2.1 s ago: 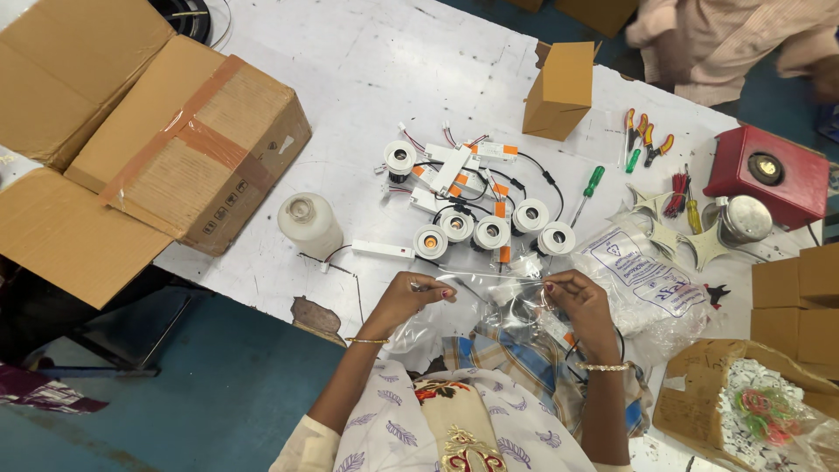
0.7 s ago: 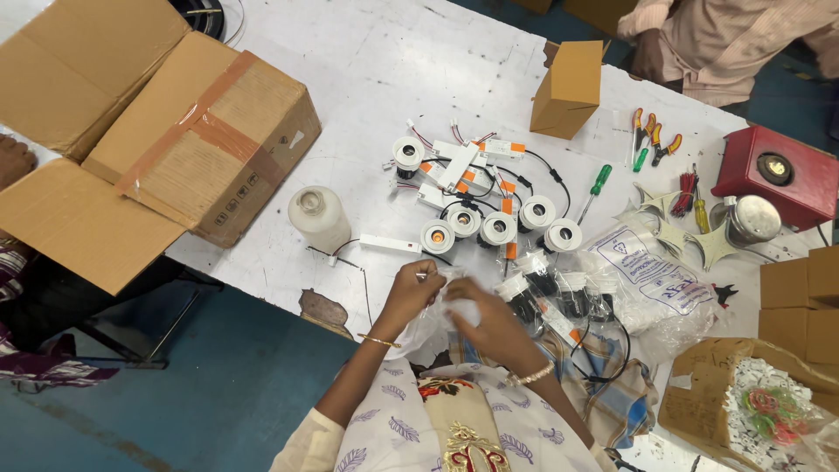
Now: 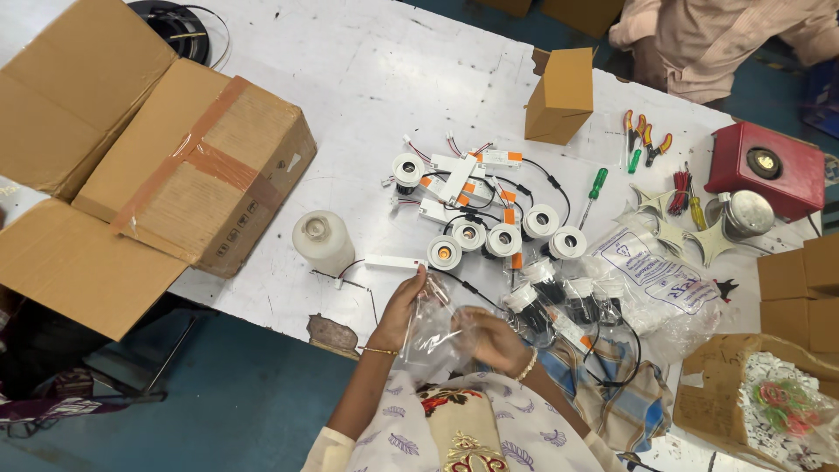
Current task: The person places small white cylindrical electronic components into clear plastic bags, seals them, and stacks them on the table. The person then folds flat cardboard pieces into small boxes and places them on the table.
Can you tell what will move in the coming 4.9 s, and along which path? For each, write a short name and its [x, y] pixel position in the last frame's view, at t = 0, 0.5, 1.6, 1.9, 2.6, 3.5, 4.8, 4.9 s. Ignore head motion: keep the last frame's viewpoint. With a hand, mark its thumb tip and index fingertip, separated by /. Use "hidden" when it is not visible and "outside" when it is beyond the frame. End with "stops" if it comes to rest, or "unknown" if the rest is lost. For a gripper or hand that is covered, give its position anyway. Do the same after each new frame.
white and black cylindrical spotlight: [444, 253] [444, 253] [450, 292] [445, 303] [432, 294] [413, 302] stops
small clear plastic bag: [437, 330] [449, 260] [450, 296] [445, 307] [431, 297] [411, 308] stops
left hand: [419, 269]/[438, 288] [430, 253]/[431, 248] [435, 270]/[440, 270] [427, 285]/[425, 275] [437, 321]/[421, 294] [407, 317]/[396, 334] [434, 284]/[432, 292] [441, 290]/[434, 292]
right hand: [471, 318]/[460, 318] [468, 263]/[468, 259] [468, 290]/[462, 288] [455, 303]/[463, 289] [431, 304]/[439, 290] [444, 352]/[439, 342] [492, 323]/[485, 325] [493, 325]/[487, 328]

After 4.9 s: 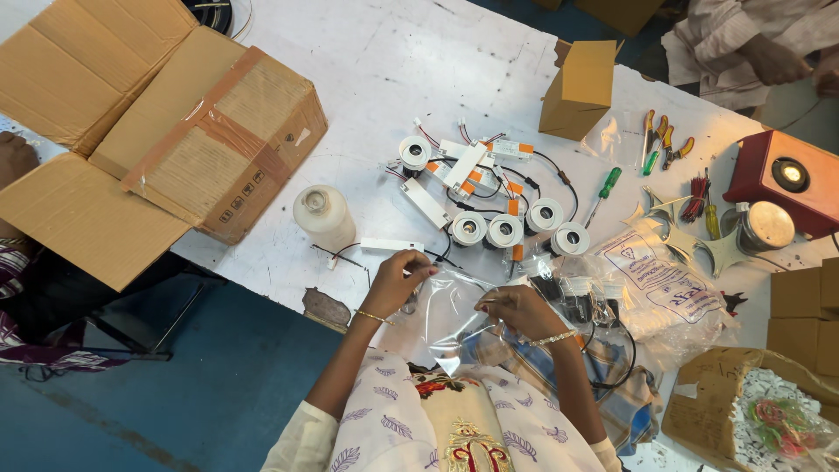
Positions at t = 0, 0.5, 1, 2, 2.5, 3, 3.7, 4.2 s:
white and black cylindrical spotlight: [468, 228] [468, 228] [468, 228] [468, 228] [468, 228] [468, 228] [469, 235] [467, 251]
small clear plastic bag: [450, 312] [467, 309] [497, 322] [516, 310] [485, 305] [468, 253] [469, 236] [467, 248]
left hand: [434, 270]/[428, 272] [439, 269]/[445, 275] [466, 277]/[462, 300] [468, 296]/[471, 300] [458, 258]/[466, 261] [453, 250]/[453, 249] [462, 212]/[464, 216] [455, 234]/[453, 228]
right hand: [484, 308]/[478, 310] [541, 272]/[514, 296] [592, 289]/[564, 301] [552, 304]/[549, 300] [501, 301]/[495, 299] [490, 255]/[485, 256] [488, 249]/[488, 243] [472, 251]/[478, 248]

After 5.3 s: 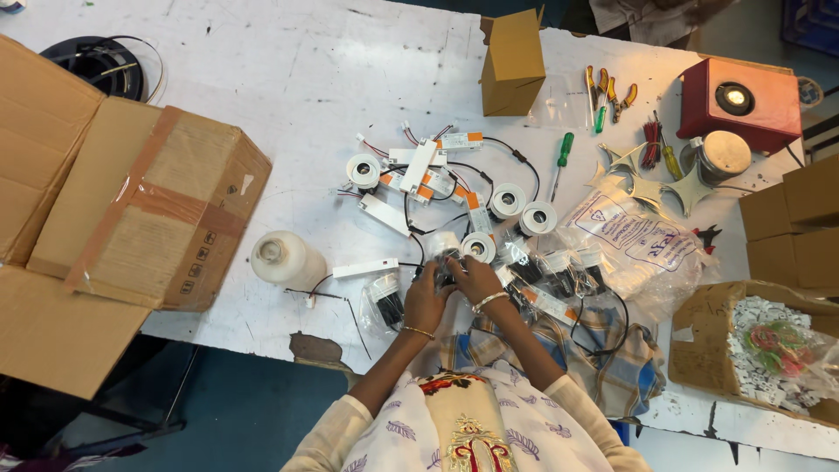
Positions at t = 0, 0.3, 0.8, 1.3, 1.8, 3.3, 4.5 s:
white and black cylindrical spotlight: [447, 269] [439, 272] [438, 290] stops
small clear plastic bag: [447, 271] [440, 277] [441, 298] stops
small clear plastic bag: hidden hidden hidden hidden hidden [599, 322] [387, 369]
left hand: [457, 286]/[437, 266] [447, 300]/[441, 297] [557, 433]/[576, 407] outside outside [538, 322]/[528, 304] [364, 319]/[359, 321]
right hand: [450, 263]/[462, 269] [447, 291]/[455, 278] [504, 325]/[493, 313] [690, 299]/[686, 286] [660, 270]/[667, 261] [677, 323]/[673, 315] [578, 300]/[566, 301]

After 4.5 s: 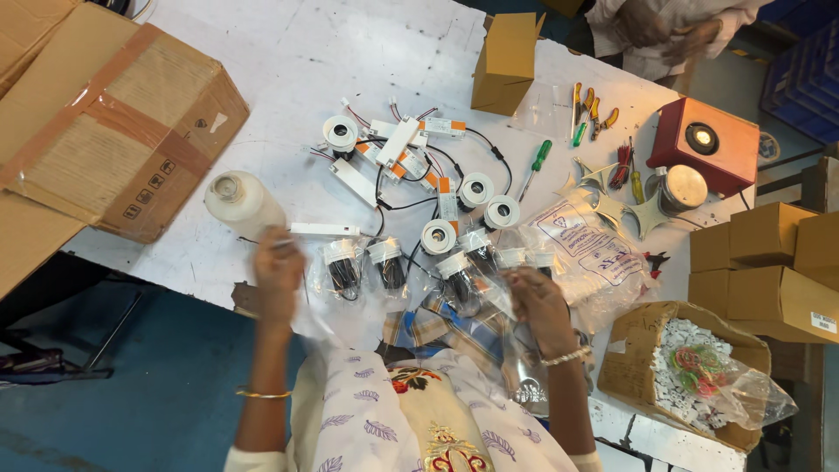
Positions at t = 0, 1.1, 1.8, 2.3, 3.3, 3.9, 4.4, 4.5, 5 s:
small clear plastic bag: [321, 304] [461, 301] [474, 299] [471, 307] [448, 302] [449, 243] [448, 245] [446, 247] [444, 233]
left hand: [309, 253]/[303, 251] [448, 267]/[442, 273] [443, 256]/[437, 276] [447, 264]/[458, 257] [433, 248]/[434, 257] [433, 220]/[434, 220] [433, 227]/[426, 230] [434, 227]/[424, 232] [425, 230]/[427, 222]
right hand: [518, 280]/[507, 279] [494, 273]/[492, 285] [511, 272]/[494, 292] [452, 279]/[445, 278] [467, 282]/[461, 285] [468, 237]/[470, 236] [465, 237]/[472, 234] [463, 241]/[470, 231] [434, 240]/[458, 213]

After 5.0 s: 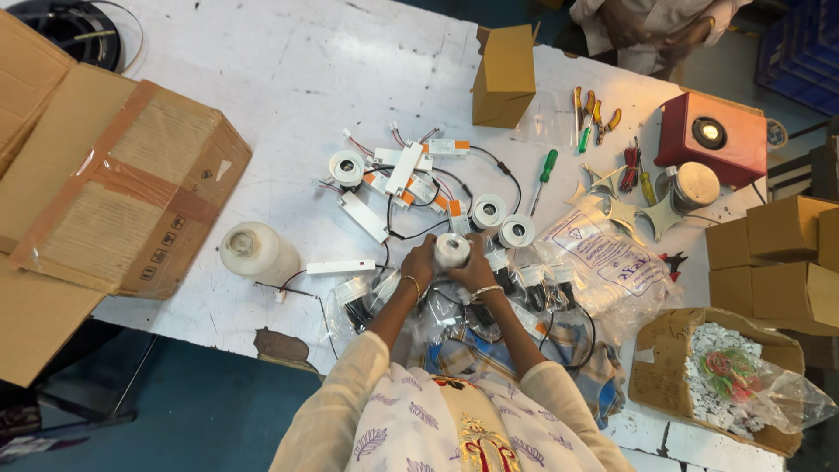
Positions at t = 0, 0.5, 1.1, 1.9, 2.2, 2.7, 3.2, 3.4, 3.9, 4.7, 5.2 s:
small clear plastic bag: hidden hidden [451, 332] [513, 347] [535, 354] [643, 389] [592, 355] [558, 339] [526, 338] [515, 299] [522, 237]
left hand: [434, 255]/[434, 247] [443, 268]/[430, 273] [411, 222]/[426, 251] [479, 306]/[468, 302] [480, 315]/[480, 316] unknown
right hand: [444, 267]/[465, 236] [446, 244]/[459, 239] [455, 302]/[436, 281] [536, 303]/[528, 301] [570, 329]/[561, 324] [622, 365]/[613, 370] [623, 366]/[637, 365] [570, 365]/[566, 359] [564, 353]/[578, 340] [554, 284]/[543, 284] [540, 227]/[540, 225]

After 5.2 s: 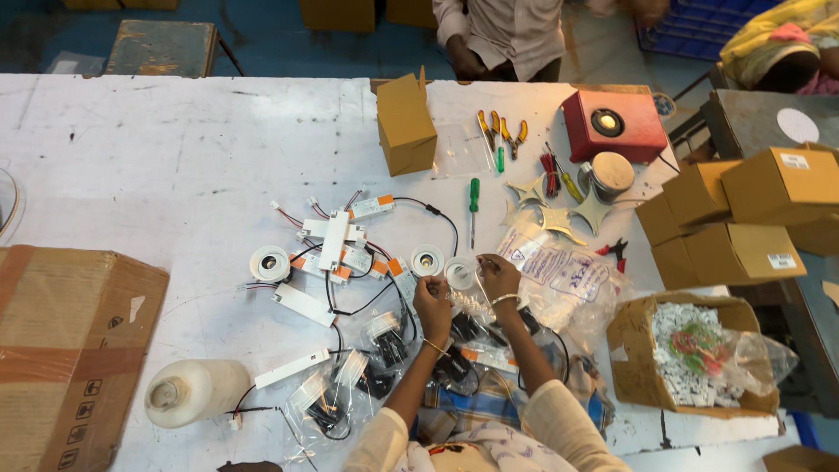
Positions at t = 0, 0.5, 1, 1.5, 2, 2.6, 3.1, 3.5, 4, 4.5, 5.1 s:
small clear plastic bag: hidden hidden hidden hidden hidden hidden hidden hidden [588, 297] [546, 358] [415, 402]
left hand: [447, 282]/[443, 285] [434, 266]/[434, 269] [452, 292]/[435, 261] [482, 292]/[454, 275] [479, 291]/[456, 287] [468, 297]/[473, 271] [474, 319]/[470, 313] [443, 359]/[436, 354] [419, 381]/[415, 375] [412, 390]/[413, 373] [378, 401]/[373, 410]
right hand: [482, 261]/[481, 259] [459, 258]/[461, 258] [461, 287]/[460, 252] [473, 264]/[484, 264] [496, 275]/[498, 271] [484, 308]/[485, 303] [595, 297]/[588, 290] [585, 279]/[580, 273] [593, 286]/[589, 283] [568, 373]/[562, 367] [445, 400]/[454, 360]

